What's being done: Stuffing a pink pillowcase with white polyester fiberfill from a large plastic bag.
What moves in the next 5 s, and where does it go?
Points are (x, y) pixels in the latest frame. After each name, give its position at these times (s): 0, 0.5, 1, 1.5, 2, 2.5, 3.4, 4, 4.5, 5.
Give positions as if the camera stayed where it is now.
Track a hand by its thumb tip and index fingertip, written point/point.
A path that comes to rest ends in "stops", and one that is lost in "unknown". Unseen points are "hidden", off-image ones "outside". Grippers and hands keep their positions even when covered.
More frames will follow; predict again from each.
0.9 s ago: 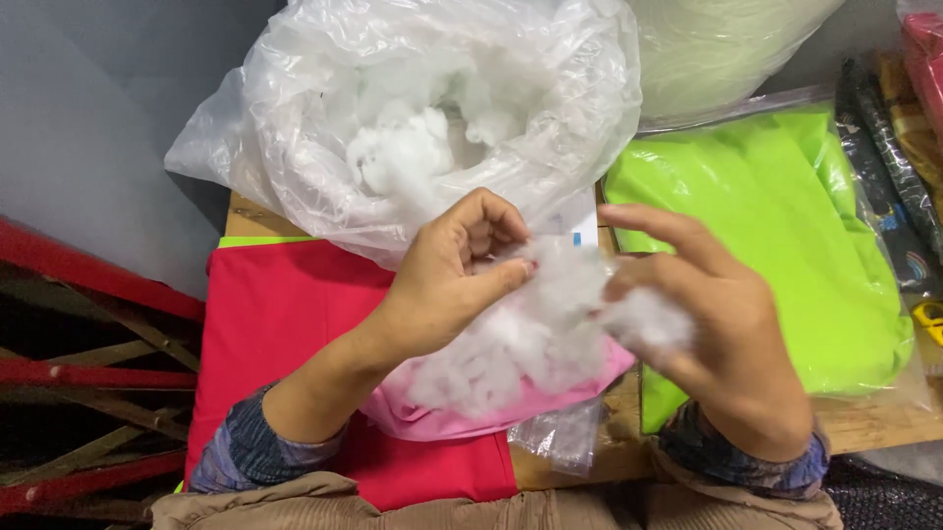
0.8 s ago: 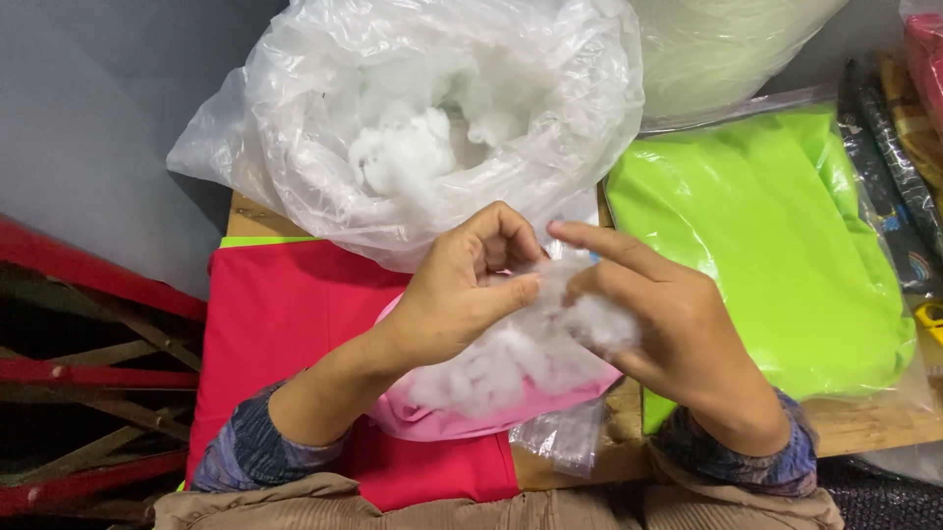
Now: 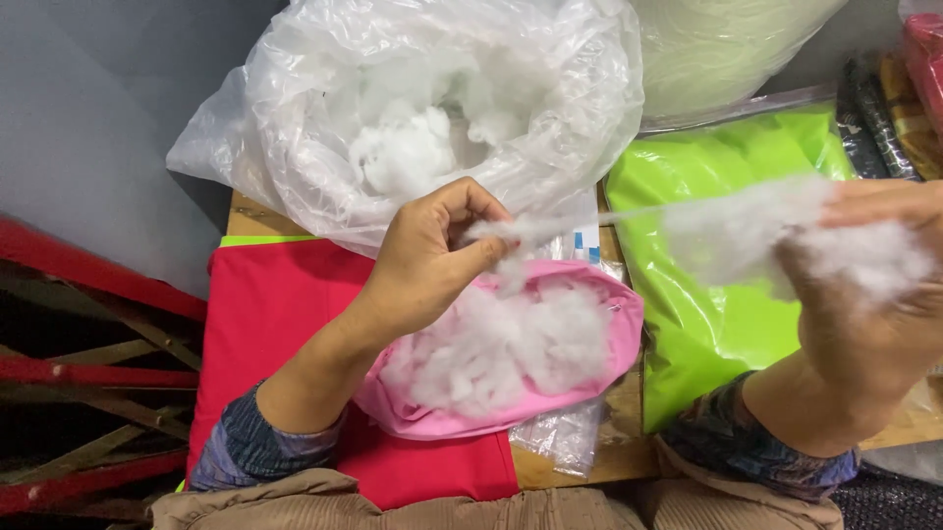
large clump of white fiberfill: (751, 236) (597, 270) (576, 268) (817, 248) (540, 257) (666, 310) hidden hidden hidden hidden
left hand: (510, 243)/(504, 236) (528, 237)/(522, 236) (541, 284)/(547, 265) (503, 224)/(490, 223) (531, 251)/(529, 242) (488, 223)/(473, 215) (525, 400)/(530, 324) (513, 379)/(506, 314) (517, 381)/(505, 298) (489, 341)/(472, 254)
right hand: (781, 232)/(825, 222) (615, 287)/(637, 268) (577, 283)/(595, 264) (794, 249)/(838, 224) (569, 285)/(547, 263) (670, 330)/(665, 296) (524, 387)/(522, 311) (544, 371)/(525, 299) (510, 354)/(503, 291) (526, 355)/(504, 272)

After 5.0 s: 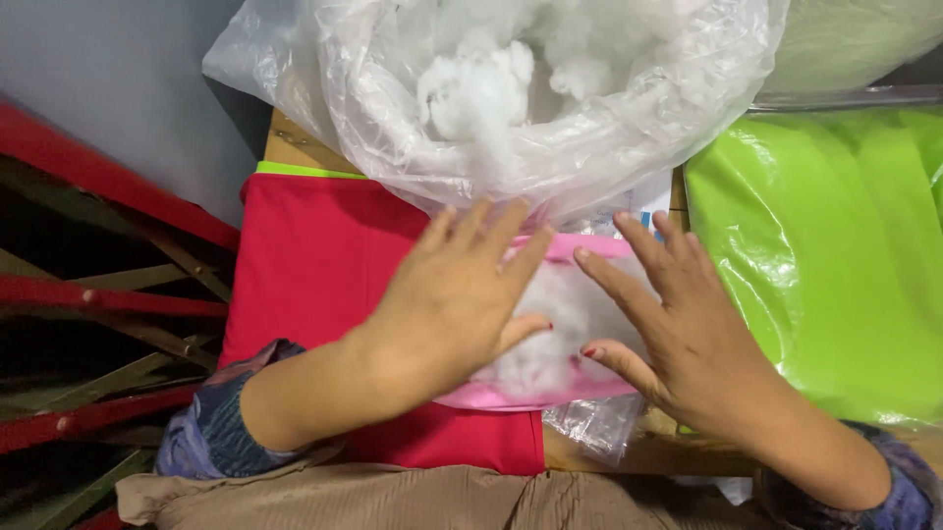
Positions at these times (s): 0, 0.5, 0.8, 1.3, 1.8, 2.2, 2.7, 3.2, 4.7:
small tuft of white fiberfill: hidden (477, 131) (589, 93) (642, 225) (668, 215) (657, 228) (653, 220) (637, 239) hidden
left hand: (547, 325)/(544, 228) (451, 149)/(442, 51) (506, 148)/(497, 42) (644, 268)/(669, 173) (604, 212)/(611, 201) (630, 247)/(639, 206) (628, 233)/(633, 191) (631, 253)/(616, 238) (477, 193)/(458, 146)
right hand: (588, 348)/(583, 256) (492, 140)/(478, 114) (572, 89)/(564, 76) (655, 244)/(670, 137) (703, 247)/(713, 185) (693, 219)/(691, 211) (689, 246)/(682, 230) (655, 265)/(667, 249) (572, 350)/(579, 281)

